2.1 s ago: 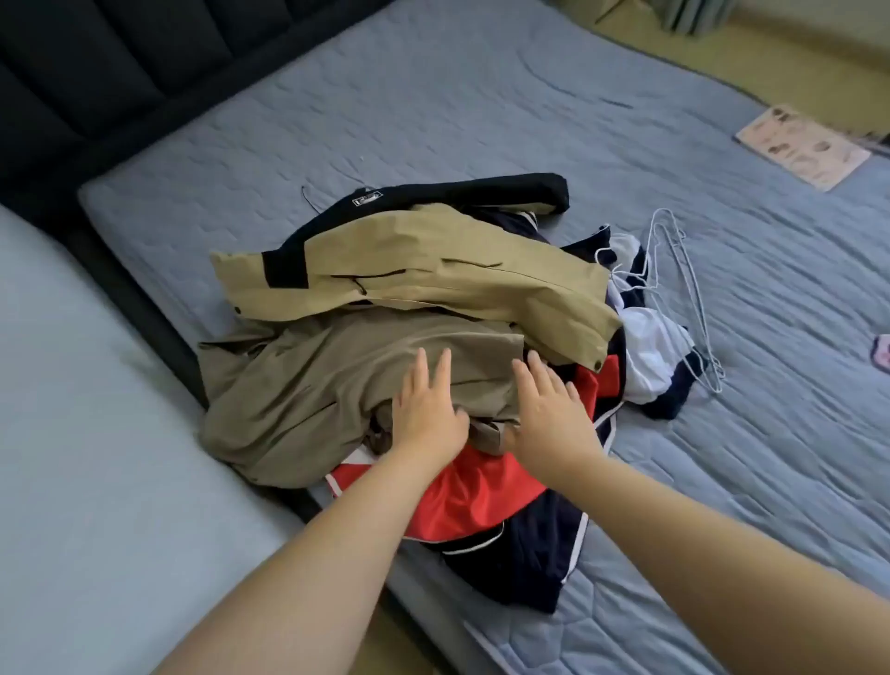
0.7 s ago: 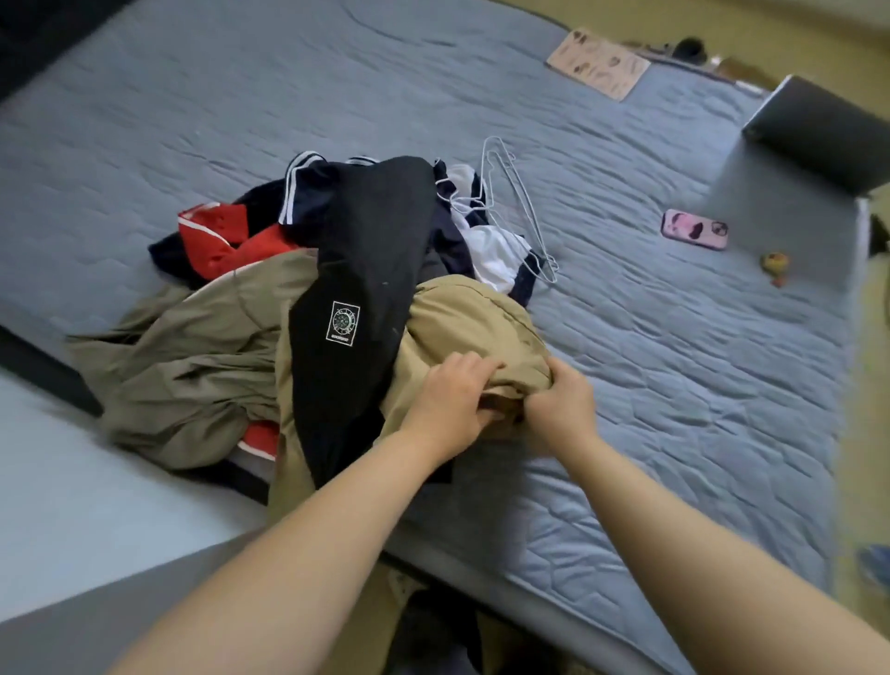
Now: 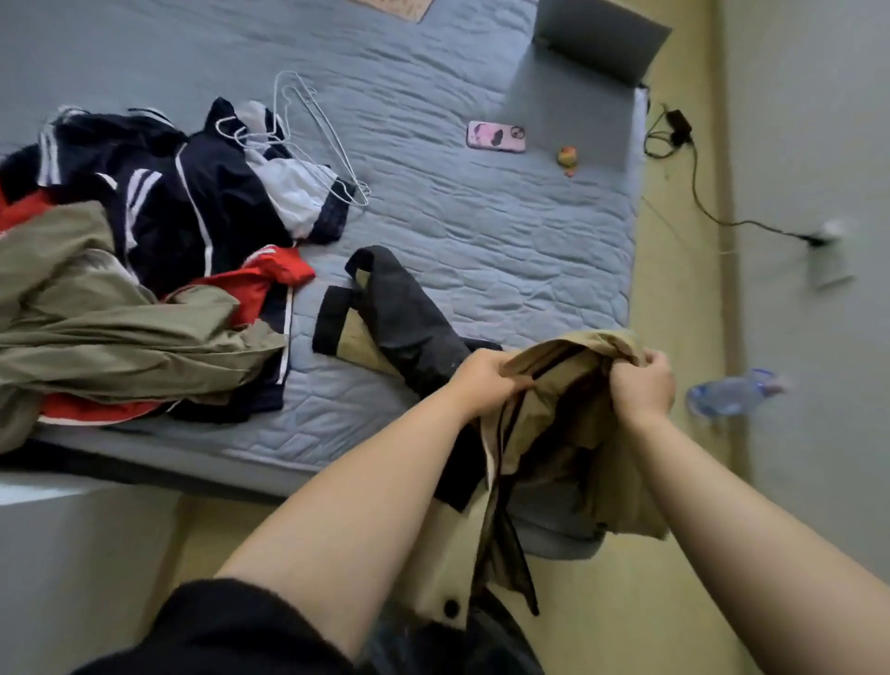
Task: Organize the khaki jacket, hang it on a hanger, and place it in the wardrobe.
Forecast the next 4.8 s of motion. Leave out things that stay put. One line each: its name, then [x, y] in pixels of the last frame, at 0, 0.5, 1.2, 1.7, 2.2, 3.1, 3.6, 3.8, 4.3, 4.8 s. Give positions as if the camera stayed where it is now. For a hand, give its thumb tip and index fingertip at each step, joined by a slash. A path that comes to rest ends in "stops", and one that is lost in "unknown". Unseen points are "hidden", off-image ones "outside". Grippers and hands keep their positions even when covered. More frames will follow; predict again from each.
khaki and black jacket: [494, 418] [513, 429] [514, 443] [516, 433] [472, 446] outside hidden hidden hidden hidden
left hand: [527, 379]/[530, 377] [463, 453]/[445, 426] [505, 488]/[493, 488] [489, 502]/[483, 482] [420, 499]/[416, 503] outside unknown
right hand: [621, 362]/[625, 359] [527, 455]/[554, 429] [529, 488]/[516, 453] [565, 441]/[558, 438] [472, 473]/[469, 435] outside unknown

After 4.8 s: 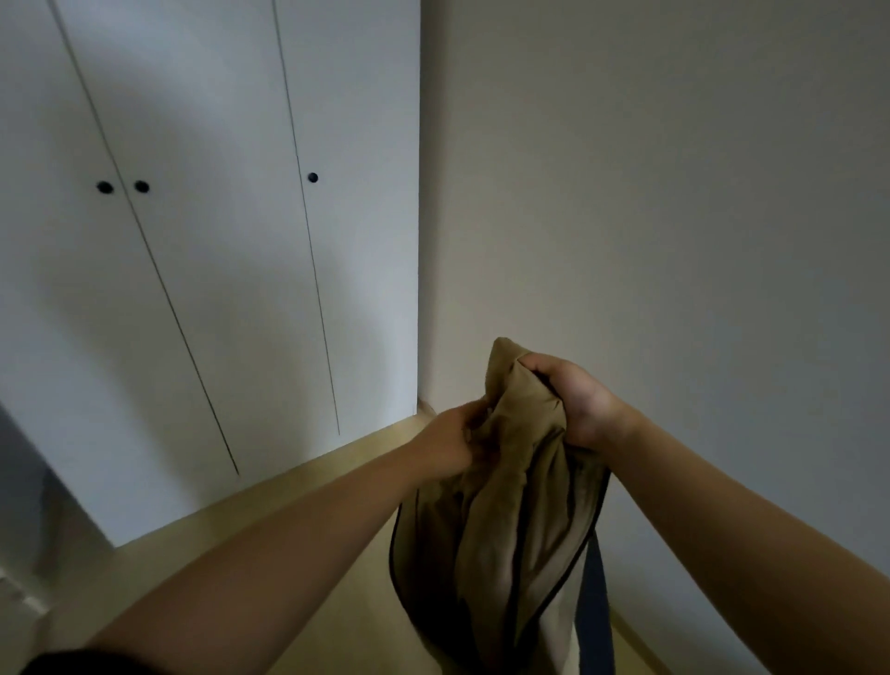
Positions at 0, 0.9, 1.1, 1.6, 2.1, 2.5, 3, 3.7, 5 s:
khaki and black jacket: [501, 515] [528, 514] [532, 512] [527, 530] [496, 531] [512, 513] [501, 511] [514, 528] [538, 536]
left hand: [501, 436]/[499, 413] [514, 454]/[512, 454] [466, 407]/[476, 384] [548, 378]/[547, 380] [507, 375]/[526, 373] [439, 376]/[450, 368] [459, 418]/[458, 426] [474, 413]/[465, 408] [532, 395]/[535, 397]
right hand: [513, 370]/[498, 390] [549, 348]/[535, 371] [584, 362]/[605, 396] [599, 432]/[588, 401] [579, 429]/[577, 420] [588, 410]/[588, 399] [619, 437]/[609, 453] [629, 436]/[625, 449] [624, 487]/[632, 477]

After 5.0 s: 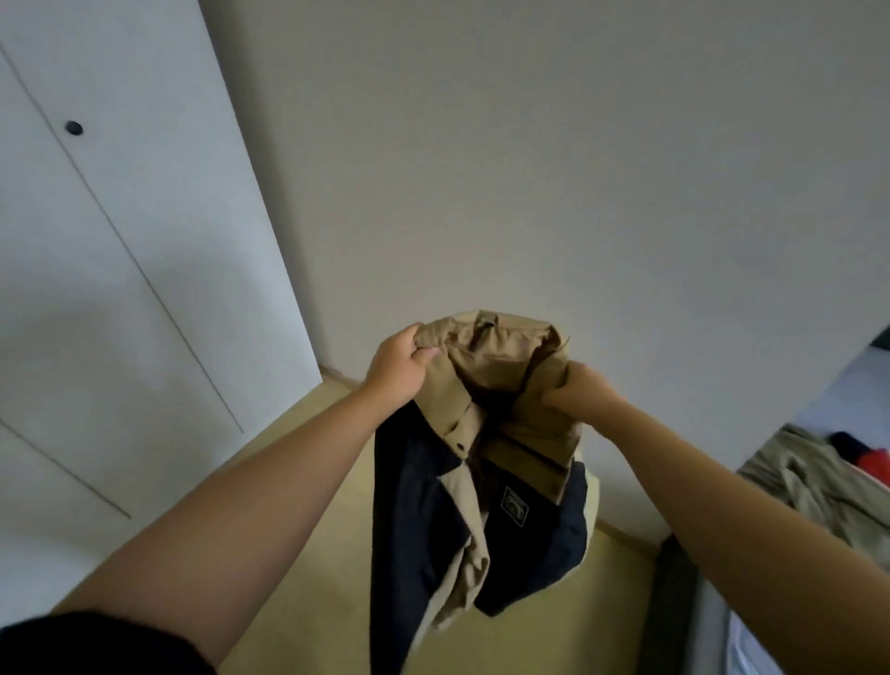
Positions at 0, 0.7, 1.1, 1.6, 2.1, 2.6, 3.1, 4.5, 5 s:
khaki and black jacket: [473, 473] [487, 481] [602, 526] [792, 528] [847, 591] [779, 598] [772, 620] outside [854, 643]
left hand: [433, 339]/[437, 340] [507, 364]/[499, 340] [570, 407]/[571, 416] [784, 452]/[797, 452] [869, 533]/[873, 530] [819, 530]/[814, 528] [770, 525]/[749, 520] outside [854, 646]/[836, 605]
right hand: [538, 399]/[542, 387] [596, 377]/[585, 361] [701, 412]/[688, 390] [877, 449]/[872, 445] outside [834, 541]/[833, 546] [868, 566]/[861, 566] outside [884, 642]/outside

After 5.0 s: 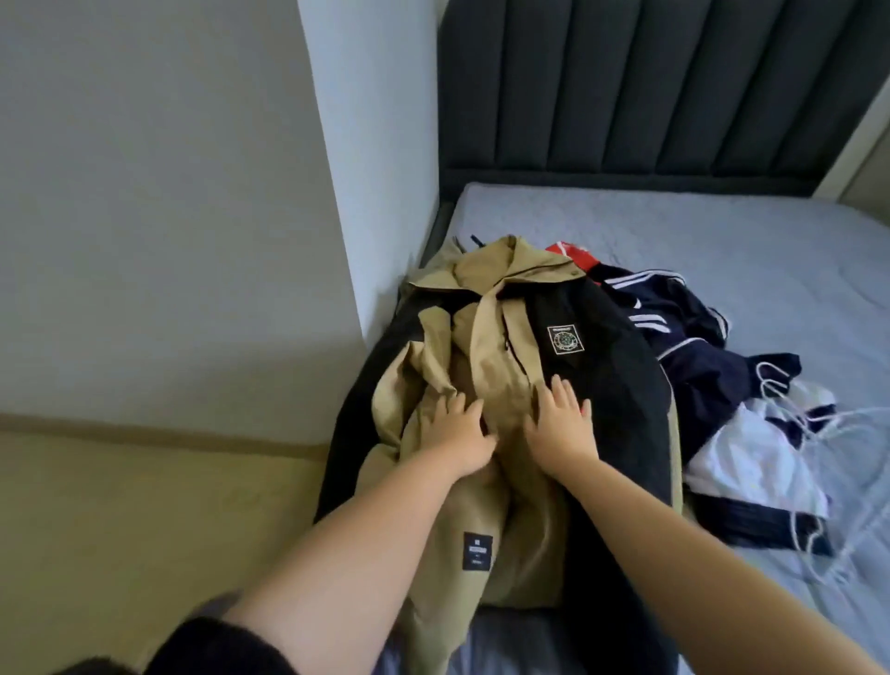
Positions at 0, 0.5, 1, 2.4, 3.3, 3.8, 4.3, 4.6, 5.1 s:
khaki and black jacket: [501, 431] [505, 436] [517, 427] [516, 456] [517, 433] [515, 418] [522, 419] [517, 415] [516, 426]
left hand: [493, 433]/[479, 395] [504, 516]/[493, 492] [463, 555]/[484, 534] [445, 626]/[478, 582] [390, 466]/[400, 457] [470, 596]/[481, 544] [414, 459]/[406, 489] [411, 466]/[393, 499] [390, 481]/[405, 497]
right hand: [526, 412]/[541, 377] [536, 516]/[550, 477] [572, 563]/[572, 528] outside/[544, 602] [476, 560]/[472, 560] [505, 493]/[503, 498] [570, 594]/[592, 548] [595, 548]/[597, 540] [706, 635]/[708, 615]

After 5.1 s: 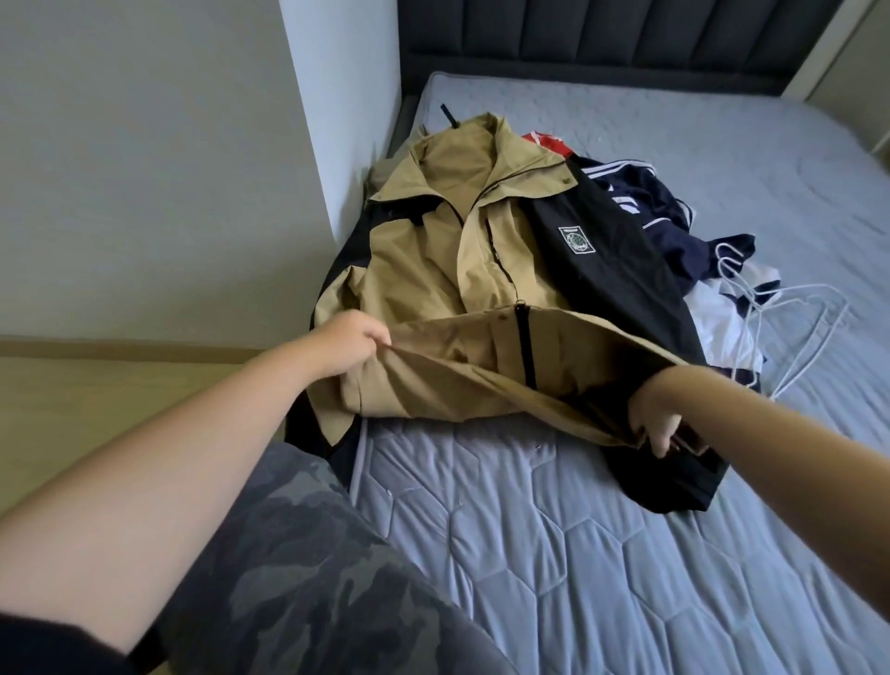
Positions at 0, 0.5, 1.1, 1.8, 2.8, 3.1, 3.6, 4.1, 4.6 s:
khaki and black jacket: [494, 292] [483, 311] [492, 337] [491, 348] [491, 348] [491, 348] [491, 348] [491, 348] [475, 323]
white wire hanger: [782, 327] [782, 327] [782, 327] [791, 343] [577, 268] [556, 255] [419, 305] [488, 230] [517, 300]
left hand: [372, 347]/[388, 360] [493, 439]/[479, 456] [568, 433]/[573, 402] [545, 436]/[554, 415] [410, 359]/[423, 351] [416, 334]/[430, 331] [363, 312]/[381, 308] [396, 262]/[412, 260] [401, 226]/[378, 199]
right hand: [657, 454]/[659, 444] [593, 393]/[588, 401] [710, 395]/[719, 377] [720, 393]/[719, 402] [526, 332]/[547, 329] [515, 326]/[510, 318] [484, 367]/[477, 357] [512, 206]/[509, 222] [532, 290]/[534, 282]

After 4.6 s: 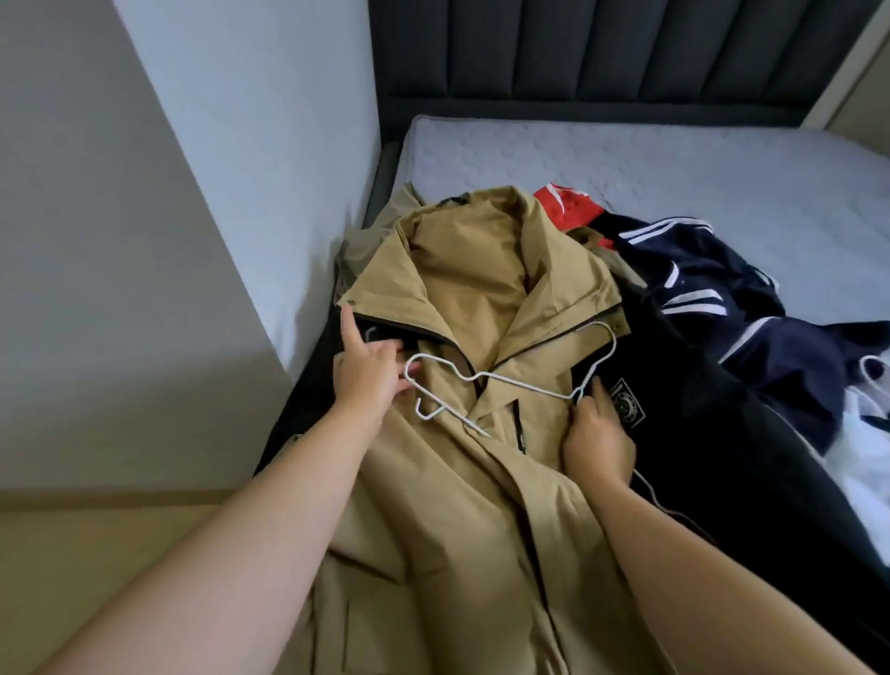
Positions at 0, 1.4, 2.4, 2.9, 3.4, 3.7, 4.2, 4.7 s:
khaki and black jacket: [501, 466] [435, 515] hidden hidden hidden hidden hidden hidden
white wire hanger: [556, 425] [541, 278] hidden hidden hidden hidden hidden hidden
left hand: [386, 343]/[350, 304] [258, 98]/outside unknown
right hand: [582, 416]/[580, 398] [521, 282]/[513, 354] unknown

